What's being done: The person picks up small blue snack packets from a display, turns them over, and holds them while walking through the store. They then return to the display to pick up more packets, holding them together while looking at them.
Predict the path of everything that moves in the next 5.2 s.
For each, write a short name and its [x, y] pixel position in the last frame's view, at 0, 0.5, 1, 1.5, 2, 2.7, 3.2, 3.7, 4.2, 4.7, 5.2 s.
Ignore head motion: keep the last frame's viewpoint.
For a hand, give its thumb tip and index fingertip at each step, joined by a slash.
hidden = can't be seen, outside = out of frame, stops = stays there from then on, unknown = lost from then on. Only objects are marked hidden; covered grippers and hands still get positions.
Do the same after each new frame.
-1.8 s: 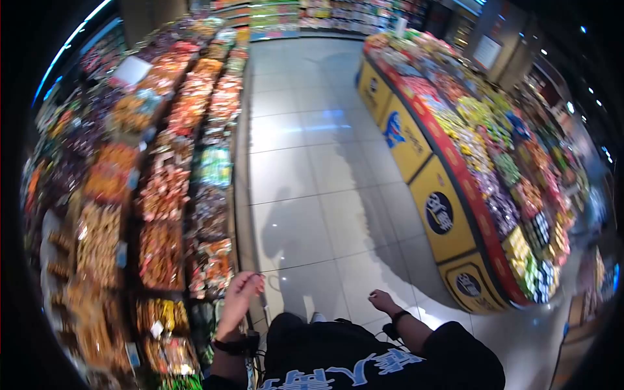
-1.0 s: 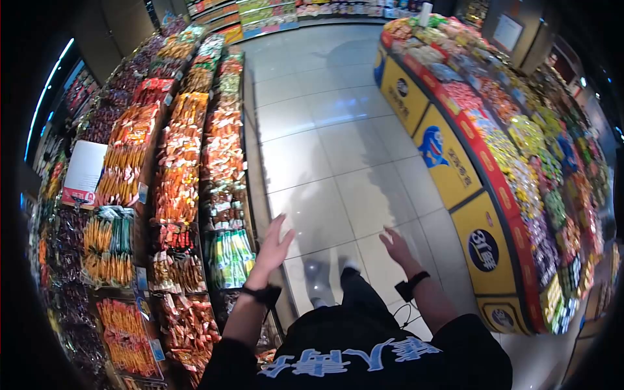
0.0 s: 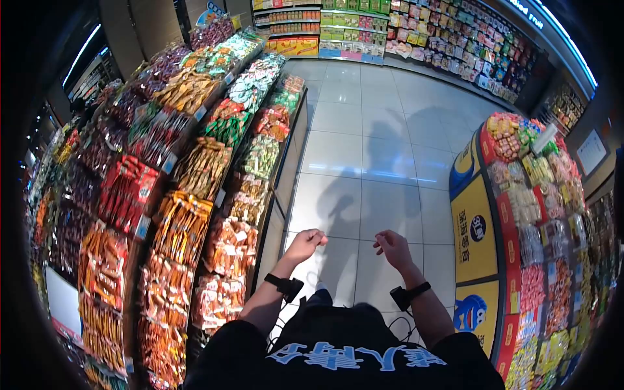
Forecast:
left hand: [322, 231]/[325, 238] [344, 85]/[347, 89] [334, 8]/[335, 7] [332, 0]/outside [332, 2]/[330, 2] [343, 27]/[342, 29] [330, 32]/[329, 34] [329, 31]/[328, 34] [328, 28]/[327, 30] [332, 32]/[332, 34] outside
right hand: [379, 234]/[377, 235] [383, 122]/[382, 124] [364, 73]/[363, 75] [349, 48]/[348, 50] [345, 24]/[344, 26] [342, 28]/[342, 29] [329, 32]/[329, 34] [328, 30]/[328, 32] [329, 29]/[329, 31] [330, 32]/[331, 34] [337, 38]/[337, 40]

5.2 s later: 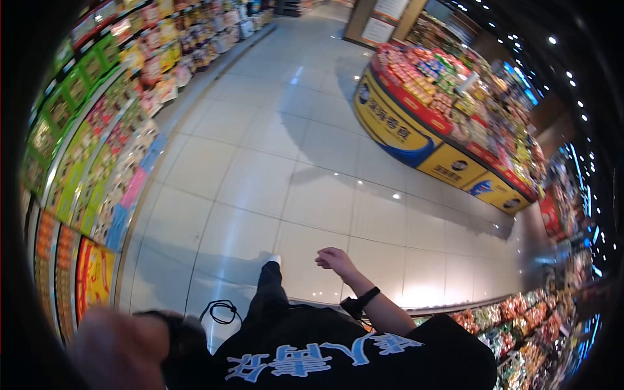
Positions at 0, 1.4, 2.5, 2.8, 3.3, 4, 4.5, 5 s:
right hand: [320, 253]/[317, 254] [504, 217]/[505, 221] [542, 231]/[542, 233] [546, 233]/[547, 235] [552, 251]/[551, 252] [559, 261]/[558, 262] [557, 277]/[556, 278] [549, 288]/[548, 288]

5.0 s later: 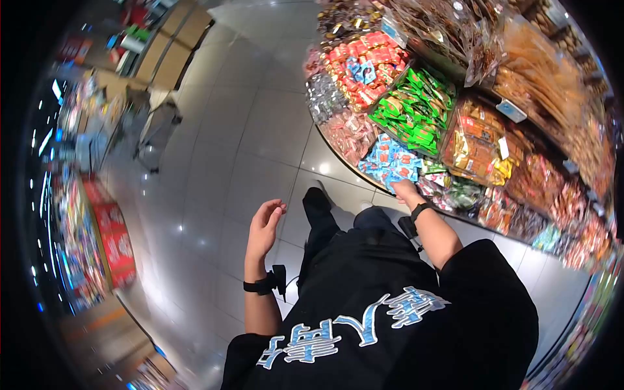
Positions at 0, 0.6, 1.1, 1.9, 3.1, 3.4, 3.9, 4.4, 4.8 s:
small blue snack packet: hidden hidden hidden [393, 138] [361, 61] [362, 70] [401, 66] [454, 105] [447, 118]
small blue snack packet: hidden hidden hidden hidden [397, 98] [382, 69] [392, 93] [459, 139] [460, 152]
left hand: [279, 209]/[282, 203] [259, 144]/[262, 143] [264, 136]/[268, 136] [394, 130]/[402, 135] [355, 62]/[372, 61] [361, 63]/[380, 60] [397, 73]/[412, 80] [462, 117]/[468, 126] [458, 138]/[460, 131]
right hand: [391, 185]/[395, 190] [365, 156]/[366, 166] [363, 164]/[363, 166] [379, 149]/[402, 128] [392, 105]/[398, 99] [379, 83]/[389, 81] [379, 99]/[402, 84] [453, 147]/[472, 139] [472, 153]/[470, 151]

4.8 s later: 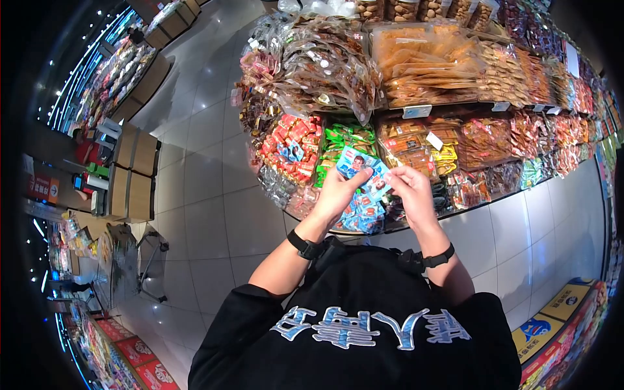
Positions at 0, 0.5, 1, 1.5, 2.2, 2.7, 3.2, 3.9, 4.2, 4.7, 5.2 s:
small blue snack packet: [354, 164] [347, 157] [361, 166] [357, 172] [326, 187] [288, 198] [265, 198] [287, 178] [307, 160] [314, 147] [327, 145]
small blue snack packet: [377, 182] [385, 168] [388, 181] [386, 183] [337, 185] hidden hidden hidden hidden hidden hidden
small blue snack packet: hidden hidden hidden hidden hidden hidden hidden [364, 213] [324, 167] [329, 156] [349, 155]
left hand: [370, 174]/[370, 166] [359, 162]/[364, 162] [366, 172]/[371, 167] [361, 177]/[366, 169] [323, 173]/[336, 176] [287, 200]/[295, 195] [264, 199]/[273, 193] [288, 179]/[295, 176] [313, 161]/[323, 159] [323, 153]/[328, 140] [325, 146]/[335, 135]
right hand: [387, 177]/[385, 176] [386, 175]/[383, 171] [391, 179]/[384, 171] [391, 179]/[384, 171] [340, 181]/[337, 176] [356, 210]/[358, 212] [372, 214]/[374, 219] [377, 216]/[377, 214] [331, 182]/[333, 180] [335, 174]/[340, 166] [358, 159]/[364, 165]

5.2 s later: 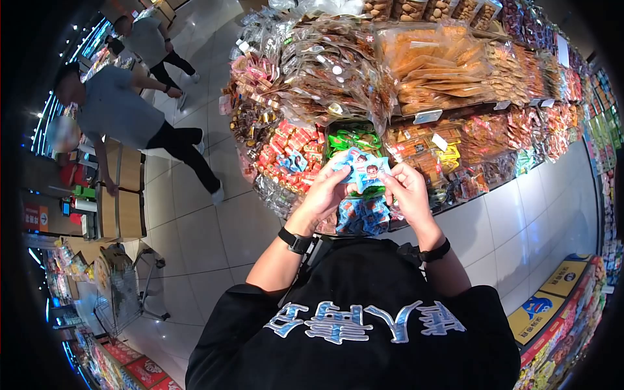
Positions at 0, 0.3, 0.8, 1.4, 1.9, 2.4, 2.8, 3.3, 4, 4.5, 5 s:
small blue snack packet: [347, 163] [343, 162] [338, 165] [312, 183] [282, 207] [278, 205] [301, 197] [355, 197] [364, 233] [359, 236] [314, 219]
small blue snack packet: [371, 173] [370, 170] [359, 172] hidden hidden hidden hidden hidden hidden hidden hidden
small blue snack packet: hidden hidden hidden hidden hidden hidden [371, 217] [385, 205] [399, 249] [387, 274] [320, 240]
small blue snack packet: hidden hidden hidden hidden hidden hidden hidden hidden [421, 248] [410, 280] [345, 241]
left hand: [346, 164]/[353, 150] [350, 171]/[355, 149] [345, 179]/[353, 155] [318, 179]/[318, 169] [291, 196]/[289, 189] [283, 198]/[283, 191] [302, 197]/[304, 189] [363, 207]/[366, 196] [382, 256]/[380, 235] [367, 262]/[378, 249] [314, 236]/[320, 223]
right hand: [382, 177]/[388, 182] [381, 176]/[386, 185] [367, 177]/[374, 188] [369, 221]/[374, 221] [353, 208]/[373, 204] [358, 207]/[369, 203] [368, 220]/[373, 217] [389, 210]/[389, 200] [421, 256]/[423, 247] [417, 282]/[407, 282] [353, 254]/[340, 248]

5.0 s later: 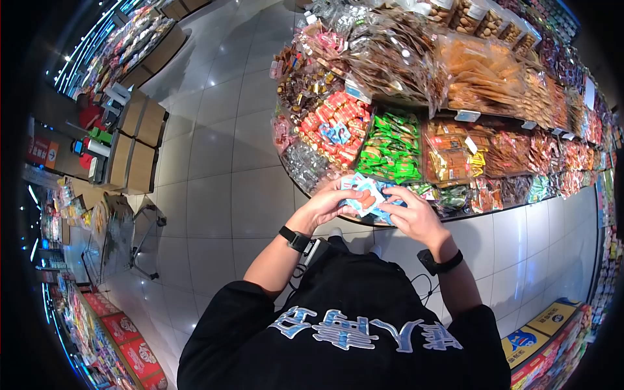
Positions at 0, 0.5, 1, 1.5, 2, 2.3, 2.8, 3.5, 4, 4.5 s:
small blue snack packet: [353, 185] [334, 113] [341, 120] [332, 123] stops
small blue snack packet: [389, 202] [397, 208] [394, 210] [403, 206] [392, 176] [382, 173] [410, 197] [391, 211] [343, 216] [347, 212]
left hand: [361, 192]/[366, 182] [331, 112]/[327, 97] [344, 122]/[333, 98] [330, 116]/[316, 99] [361, 156]/[367, 165] [376, 171]/[388, 167] [407, 202]/[414, 194] [396, 216]/[396, 207] [344, 218]/[345, 210] [351, 216]/[354, 210]
right hand: [394, 216]/[384, 207] [403, 221]/[402, 210] [396, 218]/[399, 209] [395, 213]/[399, 207] [390, 182]/[393, 173] [384, 191]/[384, 174] [421, 199]/[424, 188] [401, 208]/[401, 208] [358, 210]/[359, 208] [361, 211]/[361, 206]

